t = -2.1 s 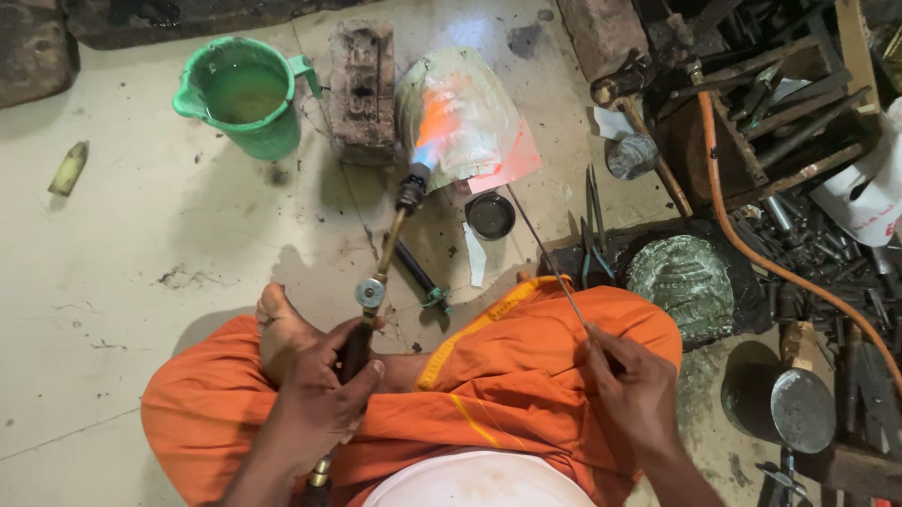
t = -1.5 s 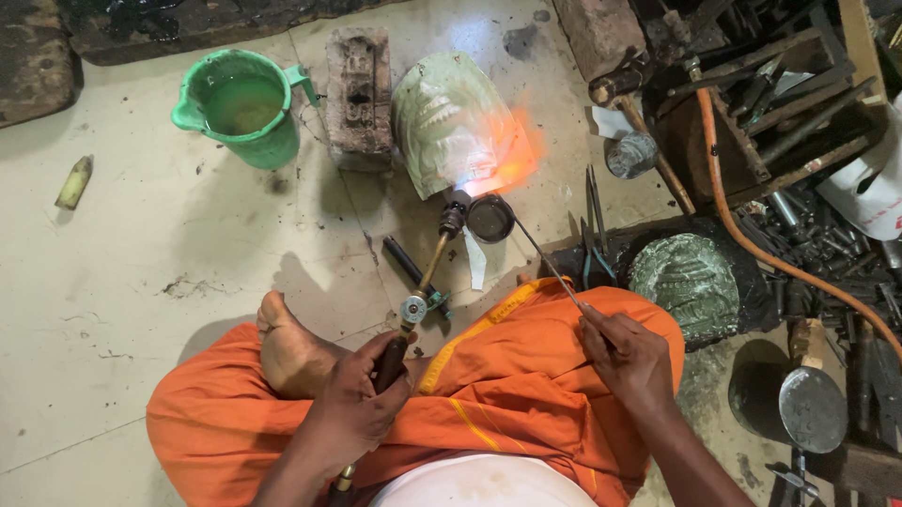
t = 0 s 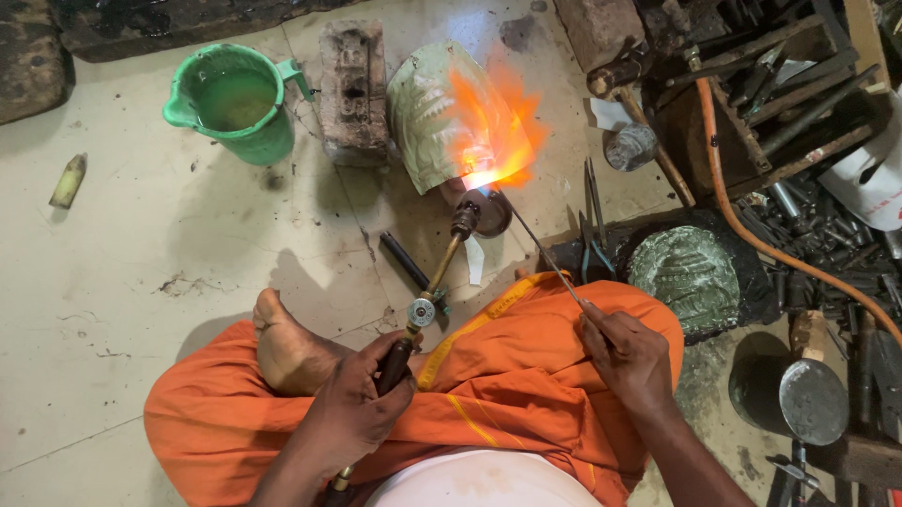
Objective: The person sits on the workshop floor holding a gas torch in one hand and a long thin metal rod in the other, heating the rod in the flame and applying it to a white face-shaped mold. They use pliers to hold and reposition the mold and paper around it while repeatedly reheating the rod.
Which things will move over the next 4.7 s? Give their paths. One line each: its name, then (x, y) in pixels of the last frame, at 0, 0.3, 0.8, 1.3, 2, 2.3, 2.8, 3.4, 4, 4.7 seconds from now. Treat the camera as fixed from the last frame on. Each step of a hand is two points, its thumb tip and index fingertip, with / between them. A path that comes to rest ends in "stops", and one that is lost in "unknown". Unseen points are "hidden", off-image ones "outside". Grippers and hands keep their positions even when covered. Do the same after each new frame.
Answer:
gas torch: (423, 310) (418, 316) (299, 333) (111, 400) (112, 393) (73, 403) (8, 419) outside outside outside
long thin metal rod: (544, 253) (539, 255) (499, 262) (409, 297) (363, 305) (320, 315) (270, 329) (231, 360) (160, 393) (172, 423)
left hand: (410, 384)/(417, 357) (406, 389)/(416, 359) (309, 421)/(316, 358) (113, 505)/(133, 437) (117, 466)/(140, 414) (71, 474)/(92, 429) outside/(24, 448) outside outside outside
right hand: (585, 329)/(583, 303) (582, 332)/(581, 305) (537, 343)/(537, 316) (443, 396)/(440, 367) (388, 385)/(385, 364) (339, 394)/(338, 374) (283, 411)/(282, 389) (239, 448)/(243, 426) (137, 479)/(147, 445) outside

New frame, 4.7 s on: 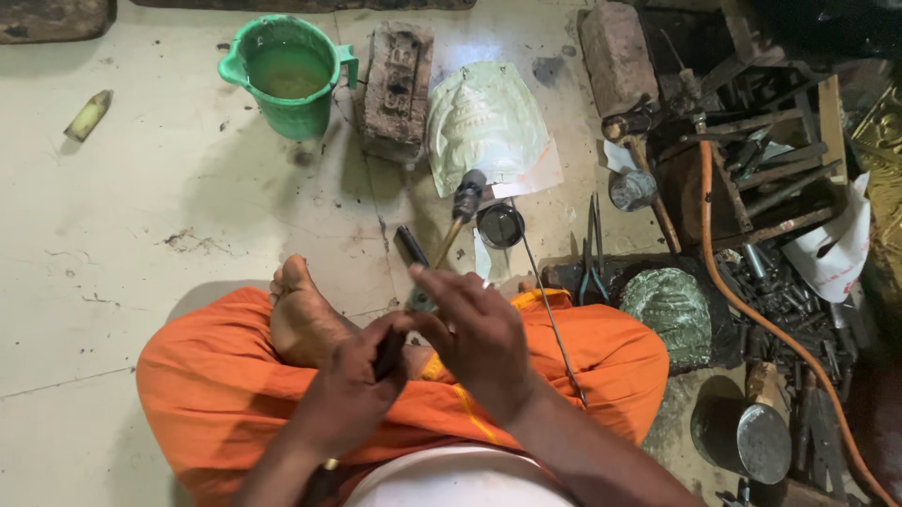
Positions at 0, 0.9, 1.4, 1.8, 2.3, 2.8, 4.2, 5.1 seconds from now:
gas torch: (428, 282) (230, 314) (233, 308) (231, 304) (232, 303) (230, 302) (212, 320) (265, 216)
white face-shaped mold: (488, 130) (488, 130) (488, 130) (488, 130) (495, 131) (535, 115) (468, 115) (468, 115)
teal-handled pliers: (589, 275) (594, 251) (570, 224) (559, 205) (564, 189) (639, 172) (588, 176) (584, 231)
left hand: (401, 365)/(414, 329) (252, 379)/(257, 343) (252, 375)/(255, 338) (249, 371)/(256, 338) (246, 370)/(253, 336) (243, 371)/(252, 338) (229, 387)/(237, 354) (273, 282)/(259, 292)
right hand: (412, 312)/(419, 270) (582, 257)/(601, 268) (577, 239)/(588, 246) (567, 217)/(575, 227) (576, 199)/(586, 208) (665, 174)/(654, 193) (592, 167)/(585, 180) (594, 274)/(597, 269)

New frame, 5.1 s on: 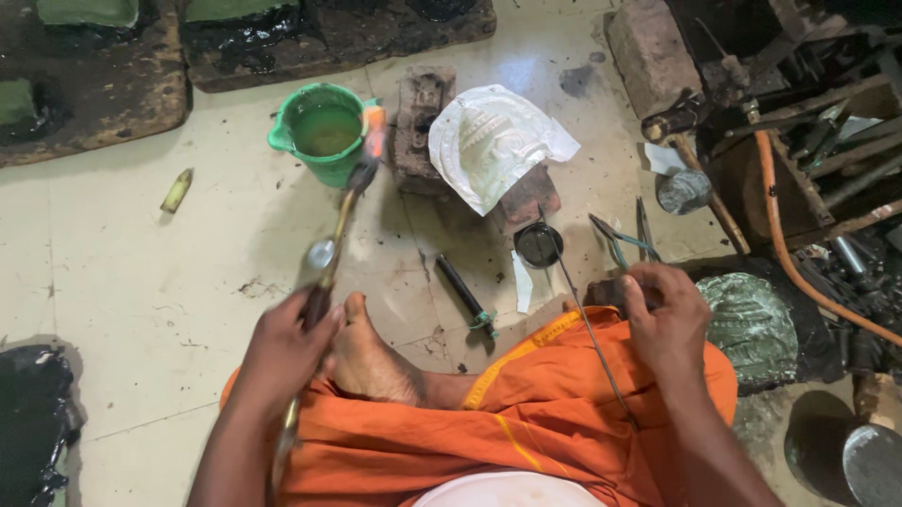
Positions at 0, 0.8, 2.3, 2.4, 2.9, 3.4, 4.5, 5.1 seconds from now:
gas torch: (328, 261) (373, 183) stops
white face-shaped mold: (495, 145) (495, 145) (495, 145) (495, 145) (495, 145) (495, 145) (495, 145) (519, 148)
teal-handled pliers: (616, 239) (616, 239) (614, 232) (609, 230) (607, 224) (604, 232) (591, 202) (595, 202)
small white strip: (521, 283) (522, 272) (449, 285) (440, 281) (436, 280) (435, 279) (434, 279) (444, 247)
left hand: (339, 315)/(329, 325) (371, 223)/(345, 188) (446, 291)/(448, 289) (441, 289)/(443, 287) (437, 291)/(438, 288) (435, 290)/(436, 288) (435, 288)/(435, 287) (442, 257)/(444, 253)
right hand: (630, 281)/(634, 275) (501, 314)/(509, 304) (606, 250)/(627, 238) (601, 254)/(631, 240) (610, 245)/(628, 223) (612, 245)/(616, 235) (596, 188)/(583, 202) (610, 195)/(609, 211)

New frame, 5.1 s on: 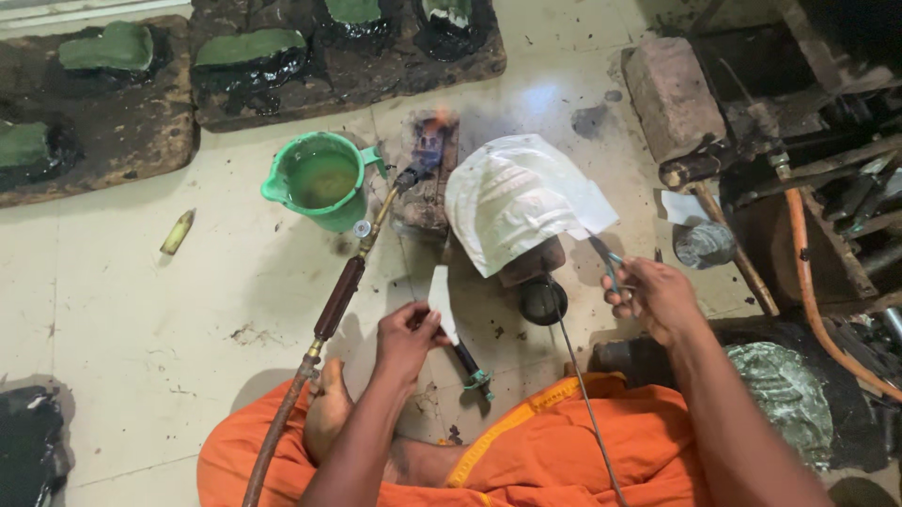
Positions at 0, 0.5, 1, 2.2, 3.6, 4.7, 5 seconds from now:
white face-shaped mold: (523, 199) (515, 191) (500, 191) stops
teal-handled pliers: (606, 259) (595, 267) (575, 260) (573, 258) (578, 259) stops
small white strip: (441, 300) (428, 241) (429, 225) stops
left hand: (439, 310)/(442, 305) (430, 246)/(429, 242) (433, 230)/(433, 230) stops
right hand: (622, 252)/(621, 270) (615, 263)/(609, 281) (589, 255)/(585, 272) (588, 253)/(584, 270) (593, 258)/(592, 275) (596, 257)/(596, 273) (601, 257)/(599, 273)

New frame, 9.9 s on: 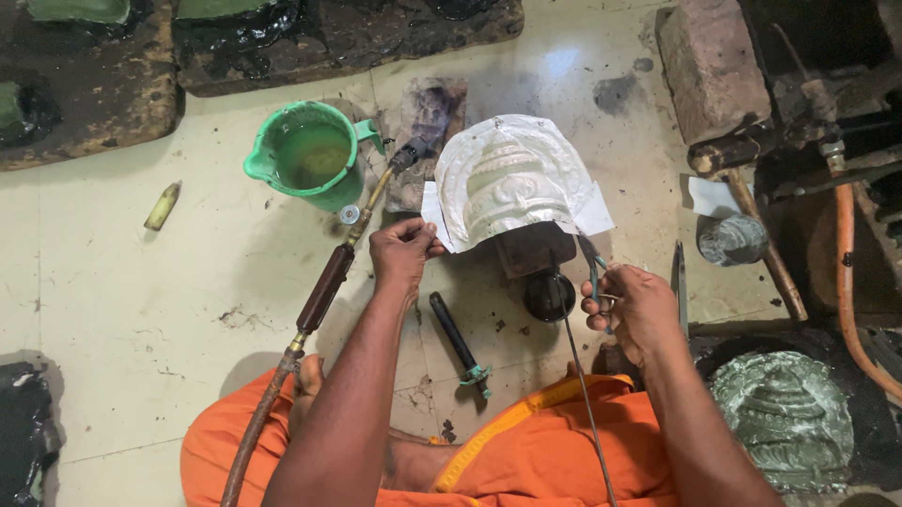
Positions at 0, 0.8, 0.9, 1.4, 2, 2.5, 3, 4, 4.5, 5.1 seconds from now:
teal-handled pliers: (592, 259) (591, 261) (591, 261) (588, 266) (582, 273) (586, 270) (587, 272) (587, 273) (591, 274) (648, 296)
left hand: (436, 216)/(436, 213) (434, 217)/(434, 212) (434, 217)/(434, 213) (434, 217)/(434, 213) (433, 216)/(431, 211) (431, 216)/(428, 212) (431, 215)/(430, 210) (437, 215)/(437, 217) (432, 215)/(430, 215) (358, 282)/(331, 254)
right hand: (612, 267)/(609, 282) (610, 263)/(609, 282) (609, 265)/(607, 284) (603, 269)/(603, 288) (591, 272)/(586, 291) (602, 267)/(590, 285) (603, 274)/(589, 289) (594, 265)/(588, 288) (603, 267)/(591, 282) (651, 306)/(661, 322)

